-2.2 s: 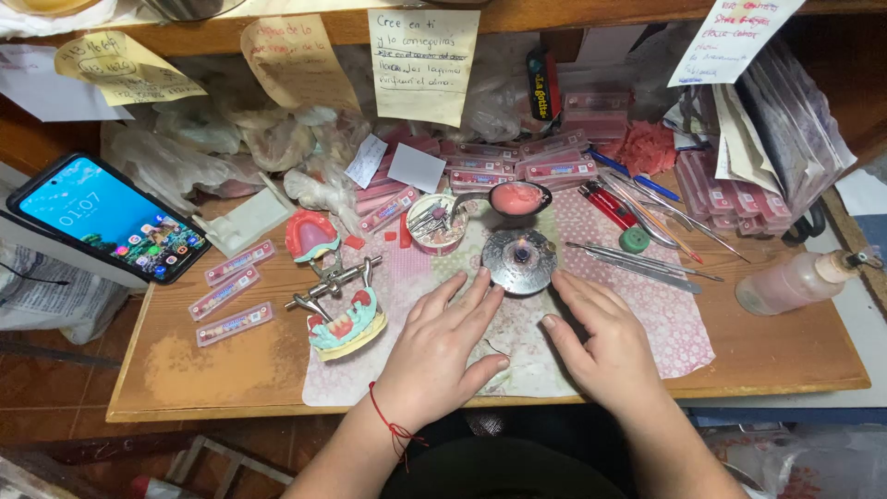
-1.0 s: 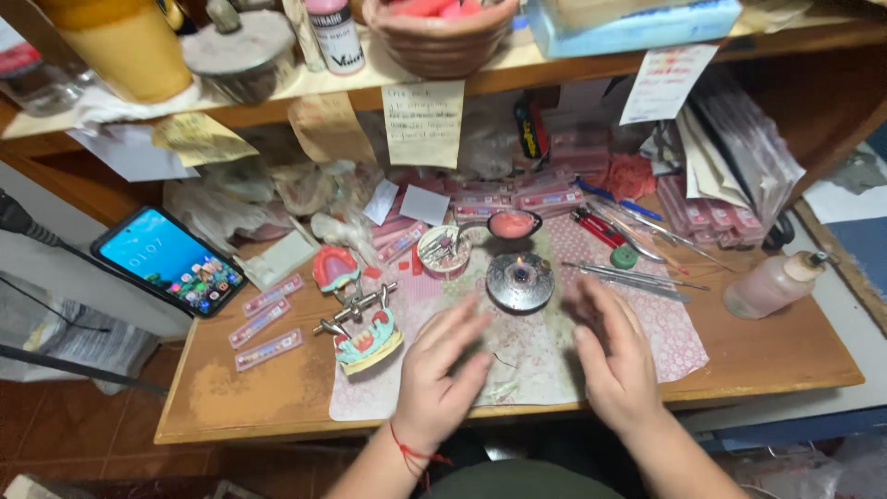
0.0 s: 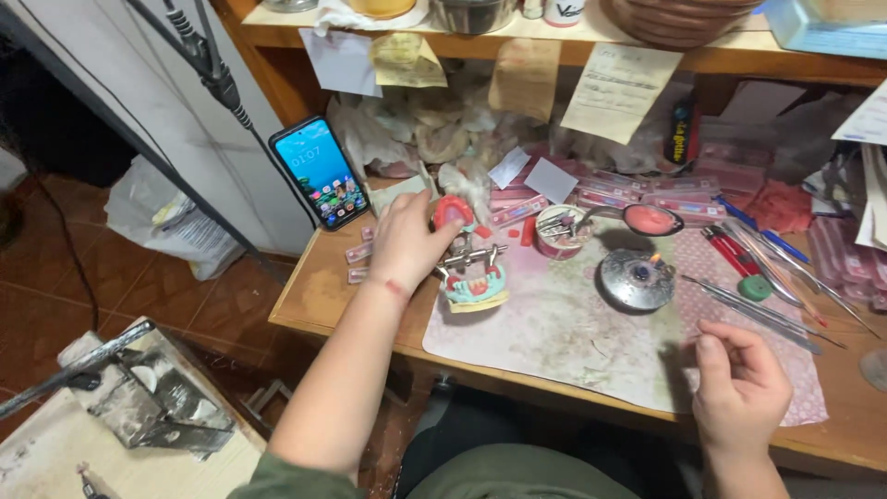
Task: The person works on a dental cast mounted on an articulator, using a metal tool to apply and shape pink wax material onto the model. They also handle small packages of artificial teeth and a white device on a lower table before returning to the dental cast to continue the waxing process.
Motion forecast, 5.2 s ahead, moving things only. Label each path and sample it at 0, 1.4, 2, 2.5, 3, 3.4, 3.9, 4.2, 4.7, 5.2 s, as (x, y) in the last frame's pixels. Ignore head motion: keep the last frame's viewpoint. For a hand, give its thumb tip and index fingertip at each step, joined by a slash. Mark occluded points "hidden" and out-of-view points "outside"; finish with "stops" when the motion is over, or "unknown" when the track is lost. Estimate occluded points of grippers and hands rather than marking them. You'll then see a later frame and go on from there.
dental cast on metal articulator: (468, 258) (504, 298) (535, 317) (535, 319) (532, 320) (533, 321) (534, 320) (533, 321) (537, 319) (547, 314)
left hand: (460, 220)/(428, 189) (492, 255)/(524, 231) (527, 300)/(562, 288) (524, 299)/(562, 286) (522, 301)/(557, 281) (525, 303)/(557, 282) (524, 302)/(557, 282) (521, 300)/(556, 281) (530, 297)/(557, 275) (535, 265)/(560, 254)
right hand: (706, 336)/(706, 327) (498, 371)/(528, 283) (538, 357)/(562, 283) (538, 357)/(565, 281) (539, 357)/(564, 322) (540, 356)/(566, 327) (541, 356)/(566, 326) (541, 356)/(566, 326) (543, 356)/(568, 327) (556, 367)/(582, 329)

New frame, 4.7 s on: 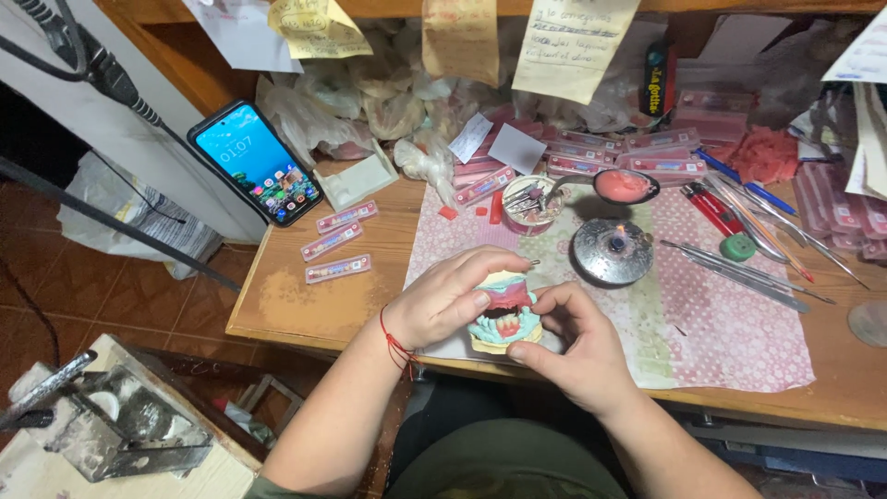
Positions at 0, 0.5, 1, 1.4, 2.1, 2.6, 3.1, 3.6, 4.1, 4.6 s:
metal wax carving tool: (726, 269) (726, 269) hidden hidden (715, 282) (711, 283) (765, 297) (691, 284) (690, 278) (667, 281)
left hand: (489, 298)/(521, 265) (493, 259)/(524, 240) (525, 293)/(526, 242) (528, 288)/(538, 249) (530, 291)/(535, 245) (525, 291)/(523, 247) (522, 287)/(519, 246) stops
right hand: (514, 351)/(539, 317) (528, 361)/(554, 317) (768, 286)/(768, 270) (758, 293)/(756, 279) (760, 285)/(753, 277) (753, 302)/(752, 292) (731, 271)/(717, 261) (663, 268)/(661, 253) (671, 268)/(668, 261) (657, 273)/(646, 271)

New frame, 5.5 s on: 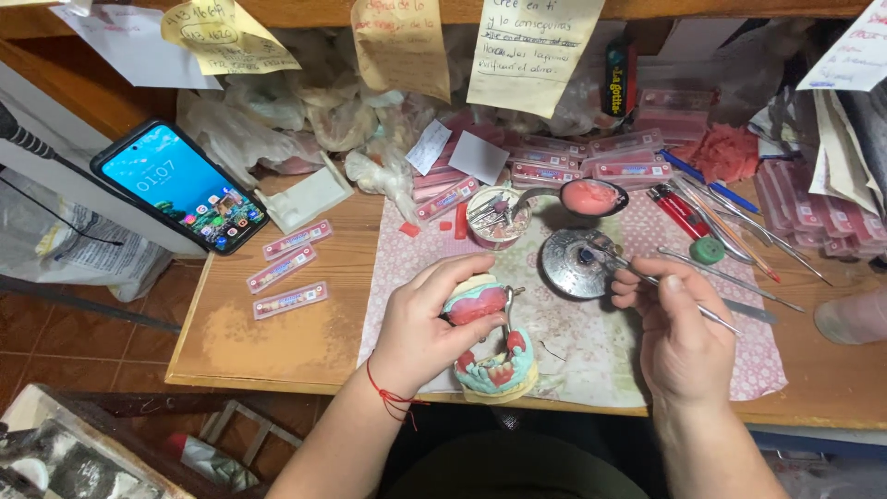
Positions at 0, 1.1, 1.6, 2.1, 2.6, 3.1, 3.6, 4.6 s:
metal wax carving tool: (665, 290) (561, 379) (563, 376) (551, 387) (546, 388) (554, 385) (574, 357) (531, 389)
left hand: (503, 316)/(490, 263) (484, 310)/(503, 274) (488, 311)/(502, 276) (486, 311)/(504, 275) (487, 312)/(504, 278) (495, 312)/(503, 278) (503, 313)/(505, 279) (495, 310)/(505, 277)
right hand: (668, 279)/(641, 265) (512, 346)/(538, 359) (512, 342)/(535, 357) (510, 344)/(526, 356) (505, 344)/(521, 354) (506, 337)/(530, 352) (525, 337)/(559, 344) (492, 342)/(520, 358)

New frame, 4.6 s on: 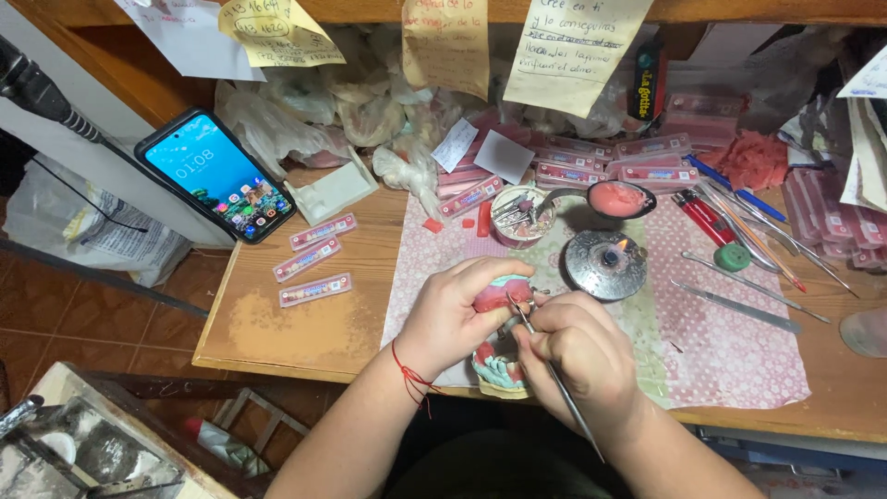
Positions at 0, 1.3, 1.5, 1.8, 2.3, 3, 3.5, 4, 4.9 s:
dental cast on metal articulator: (503, 334) (509, 344) (508, 349) (498, 332) (490, 314) (495, 314) (496, 310) (488, 310) (488, 310)
metal wax carving tool: (557, 380) (602, 365) (640, 369) (840, 348) (738, 357) (713, 334) (698, 320) stops
pink pack of artificial teeth: (315, 290) (315, 290) (315, 290) (315, 290) (315, 290) (315, 290) (315, 290) (315, 290) (331, 280)
left hand: (516, 305)/(528, 273) (524, 321)/(534, 283) (527, 319)/(531, 281) (518, 306)/(517, 271) (510, 293)/(510, 249) (505, 304)/(497, 249) (504, 303)/(497, 246) (421, 337)/(408, 312) (283, 294)/(275, 272)
right hand: (517, 334)/(544, 351) (553, 325)/(570, 338) (573, 310)/(604, 332) (775, 278)/(817, 304) (747, 334)/(698, 311) (641, 220)/(644, 213) (642, 196)/(643, 188) unknown

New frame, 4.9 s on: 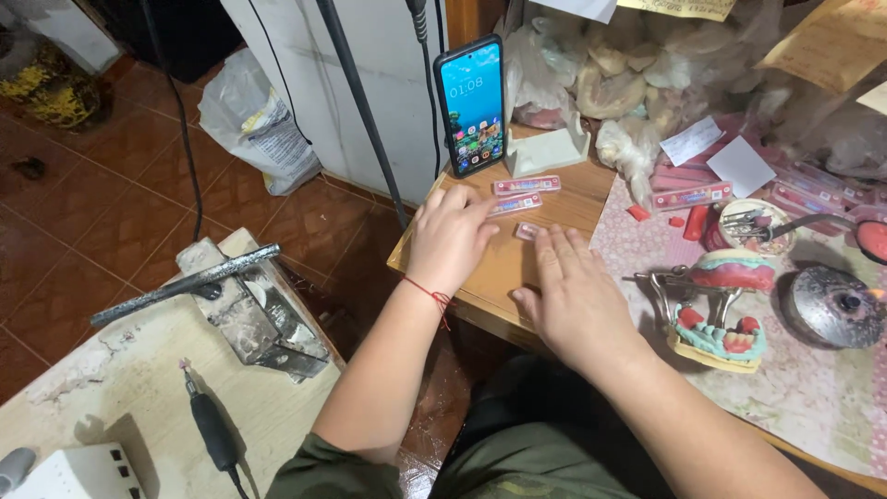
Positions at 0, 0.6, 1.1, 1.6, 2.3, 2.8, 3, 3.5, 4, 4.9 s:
pink pack of artificial teeth: (527, 184) (529, 184) (487, 201) (510, 272) (525, 270) (521, 249) stops
pink pack of artificial teeth: (514, 205) (561, 211) stops
pink pack of artificial teeth: (535, 233) (519, 242) (528, 229) (550, 220) stops
left hand: (491, 231)/(493, 209) (511, 214)/(517, 210) (476, 228)/(471, 212) (517, 286)/(520, 265) (522, 288)/(523, 256) (513, 273)/(506, 233) (520, 268)/(508, 234) (681, 231)/(682, 212) (680, 242)/(679, 230) (735, 277)/(740, 230)
right hand: (514, 294)/(540, 234) (492, 291)/(527, 220) (512, 266)/(542, 205) (528, 276)/(531, 274) (551, 264)/(553, 263) (705, 422)/(690, 386) outside outside outside outside

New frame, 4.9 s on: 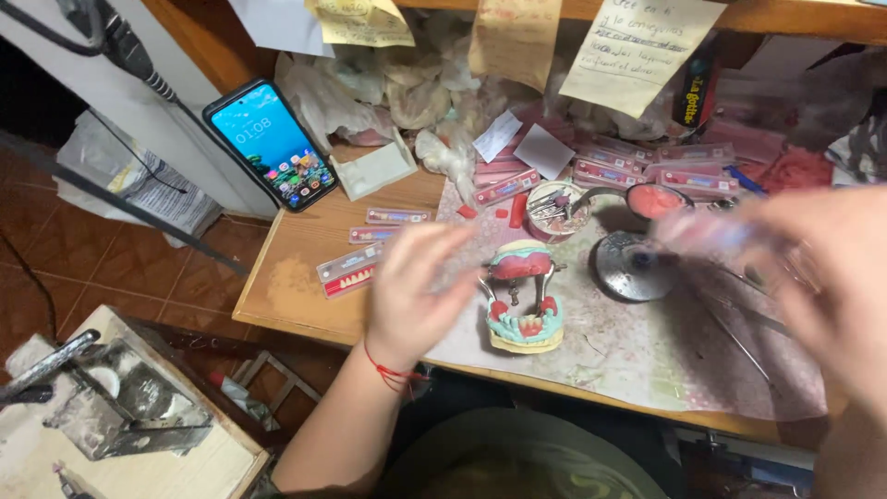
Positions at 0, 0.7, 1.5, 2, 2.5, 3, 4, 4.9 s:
pink pack of artificial teeth: (710, 233) (356, 200) (385, 194) (382, 199) (390, 199) stops
pink pack of artificial teeth: hidden hidden hidden hidden hidden hidden (799, 151) (517, 373)
left hand: (482, 272)/(472, 229) (343, 225)/(332, 198) (360, 205)/(371, 193) (360, 210)/(365, 194) (401, 215)/(403, 195) (406, 217)/(407, 206) (403, 218)/(407, 209) (486, 393)/(485, 351)
right hand: (749, 248)/(747, 207) (565, 341)/(586, 279) (602, 339)/(612, 302) (767, 227)/(764, 225) (767, 162)/(764, 143) (750, 158)/(761, 136) (818, 177)/outside (551, 396)/(596, 354)

